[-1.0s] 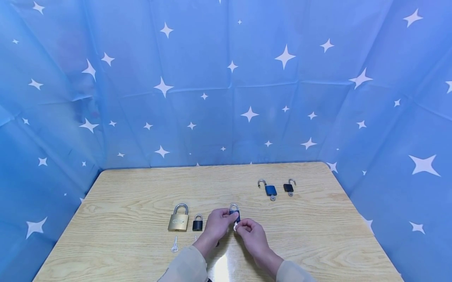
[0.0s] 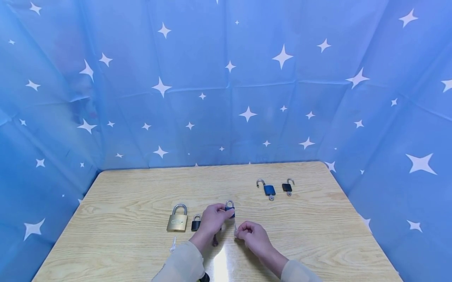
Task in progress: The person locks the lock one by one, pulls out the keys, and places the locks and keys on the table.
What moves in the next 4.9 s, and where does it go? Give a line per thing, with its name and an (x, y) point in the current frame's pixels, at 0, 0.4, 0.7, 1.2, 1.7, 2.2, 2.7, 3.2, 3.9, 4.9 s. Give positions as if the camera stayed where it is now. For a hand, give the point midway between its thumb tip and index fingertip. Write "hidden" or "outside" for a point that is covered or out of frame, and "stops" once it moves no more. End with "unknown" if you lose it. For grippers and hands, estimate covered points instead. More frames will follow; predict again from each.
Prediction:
small blue padlock: (230, 211) (231, 215) (233, 218) (235, 221) stops
left hand: (238, 212) (238, 218) (238, 222) (241, 222) (239, 221) (238, 219) stops
right hand: (242, 235) (243, 237) (244, 240) (244, 241) (244, 242) (243, 242) (245, 238) (245, 237) (260, 219) (279, 189)

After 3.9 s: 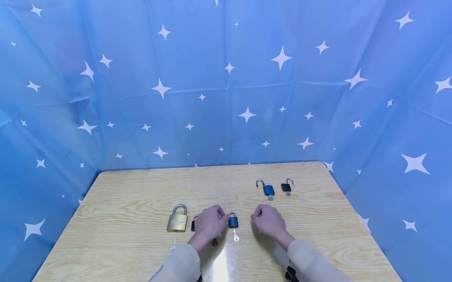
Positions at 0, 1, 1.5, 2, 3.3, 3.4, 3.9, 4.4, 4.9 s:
larger blue padlock: (268, 190) (268, 190) (267, 189) (267, 192) (243, 207) (241, 210) (233, 219) stops
silver key: (270, 198) hidden hidden hidden (246, 219) (244, 222) (234, 231) stops
left hand: (232, 217) (234, 217) (234, 218) (233, 218) (228, 203) (228, 201) (230, 201) (235, 202) (239, 205)
right hand: (260, 219) (278, 189) (276, 193) (273, 196) (250, 208) (247, 211) (239, 221) (236, 223) (235, 225)

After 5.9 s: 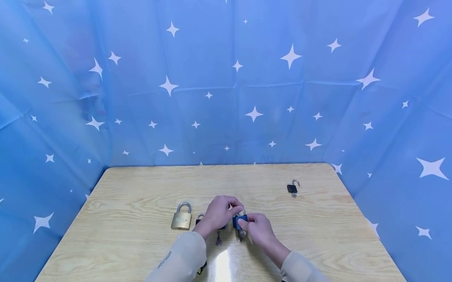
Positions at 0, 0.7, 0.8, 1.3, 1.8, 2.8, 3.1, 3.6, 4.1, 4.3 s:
larger blue padlock: (240, 221) (239, 220) (239, 220) (248, 214) (249, 212) (249, 212) (250, 210) (250, 213) (252, 218) (252, 219)
silver key: (242, 233) (241, 232) (241, 232) (248, 227) (249, 224) (251, 225) (251, 227) (250, 233) stops
left hand: (248, 210) (247, 207) (246, 206) (244, 221) (255, 224) (256, 226) (257, 231) (256, 238) stops
right hand: (244, 223) (242, 222) (243, 221) (251, 217) (252, 214) (254, 212) (254, 211) (256, 214) (262, 220) (261, 221)

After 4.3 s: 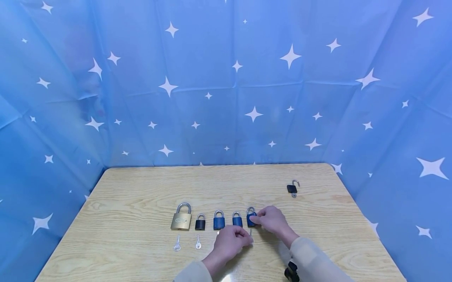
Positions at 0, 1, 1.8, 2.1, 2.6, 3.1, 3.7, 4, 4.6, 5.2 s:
small black padlock: (292, 188) (292, 188) (292, 188) (292, 188) (292, 188) (292, 188) (291, 187) (291, 188) (288, 191) (275, 192)
left hand: (258, 240) (261, 241) (259, 241) (259, 241) (253, 230) (239, 222) stops
right hand: (261, 222) (266, 218) (273, 216) (274, 215) (287, 203) (303, 194) (299, 194) (299, 193) (296, 195) (281, 194)

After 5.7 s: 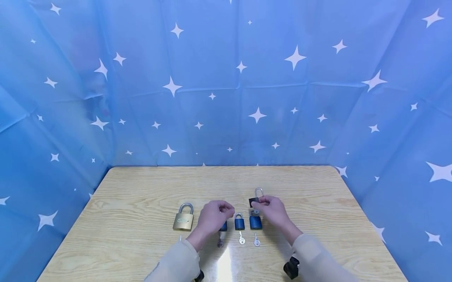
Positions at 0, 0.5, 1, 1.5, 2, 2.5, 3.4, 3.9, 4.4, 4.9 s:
small black padlock: (254, 201) (236, 211) (235, 213) (236, 213) (236, 213) (237, 214) (237, 214) (237, 212) stops
small silver key: (255, 212) (249, 216) (243, 220) (237, 224) (238, 225) (239, 225) (238, 225) (238, 223) stops
left hand: (239, 211) (245, 195) (247, 199) (242, 198) (242, 201) (243, 203) (243, 205) (237, 206) (242, 222) (245, 221)
right hand: (260, 203) (241, 214) (239, 216) (240, 215) (241, 216) (242, 217) (241, 216) (241, 212) stops

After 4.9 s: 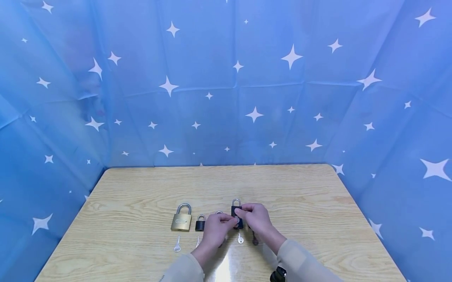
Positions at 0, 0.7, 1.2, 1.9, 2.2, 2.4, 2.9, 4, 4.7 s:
small black padlock: (236, 210) (236, 211) (236, 211) (235, 208) (238, 208) (241, 208) (257, 210) (271, 220) (272, 221)
small silver key: (237, 219) (237, 220) (237, 222) (236, 223) (238, 224) (240, 225) (252, 231) (269, 238) (274, 236)
left hand: (243, 220) (244, 220) (243, 223) (243, 227) (244, 228) (246, 229) (259, 233) (276, 242) (280, 242)
right hand: (241, 211) (242, 211) (241, 211) (241, 207) (244, 207) (248, 206) (265, 209) (280, 222) (287, 219)

